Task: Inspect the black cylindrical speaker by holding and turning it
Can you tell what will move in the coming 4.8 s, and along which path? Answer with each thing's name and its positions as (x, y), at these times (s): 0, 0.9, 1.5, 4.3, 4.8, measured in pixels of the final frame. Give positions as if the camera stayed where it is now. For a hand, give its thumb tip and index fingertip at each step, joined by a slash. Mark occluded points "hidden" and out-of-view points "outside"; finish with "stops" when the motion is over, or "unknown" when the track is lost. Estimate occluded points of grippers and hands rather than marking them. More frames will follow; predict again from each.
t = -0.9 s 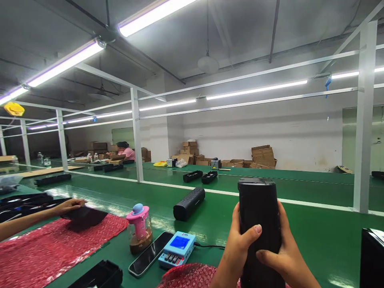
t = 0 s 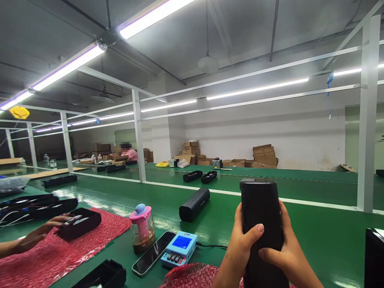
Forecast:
black cylindrical speaker: (263, 234) (265, 233) (266, 233) (272, 234) (269, 230)
left hand: (262, 226)/(248, 203) (269, 232)/(251, 201) (270, 233)/(255, 202) (271, 272)/(249, 209) (266, 250)/(249, 209)

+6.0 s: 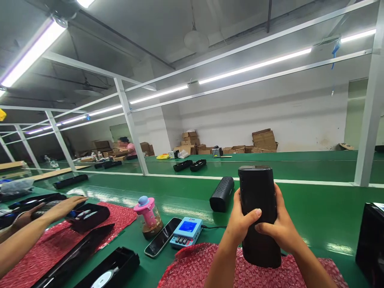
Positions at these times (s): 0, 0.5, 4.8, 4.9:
black cylindrical speaker: (259, 216) (259, 214) (308, 207) (308, 207)
black cylindrical speaker: (222, 194) (222, 194) (222, 194) (244, 197)
left hand: (261, 210)/(248, 189) (262, 214)/(247, 187) (129, 238)/(147, 234) (127, 240)/(146, 234)

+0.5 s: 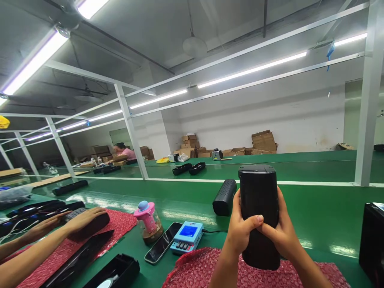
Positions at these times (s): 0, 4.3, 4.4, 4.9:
black cylindrical speaker: (260, 216) (309, 209) stops
black cylindrical speaker: (225, 197) (225, 197) (245, 199) (260, 200)
left hand: (262, 216)/(247, 189) (130, 243)/(148, 238) (129, 245)/(147, 238) (120, 239)/(138, 236)

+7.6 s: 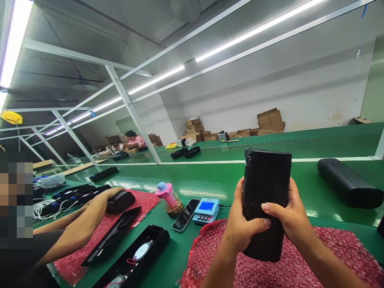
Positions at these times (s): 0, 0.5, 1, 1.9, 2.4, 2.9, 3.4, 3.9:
right hand: (262, 201)/(275, 174) (266, 192)/(272, 173) stops

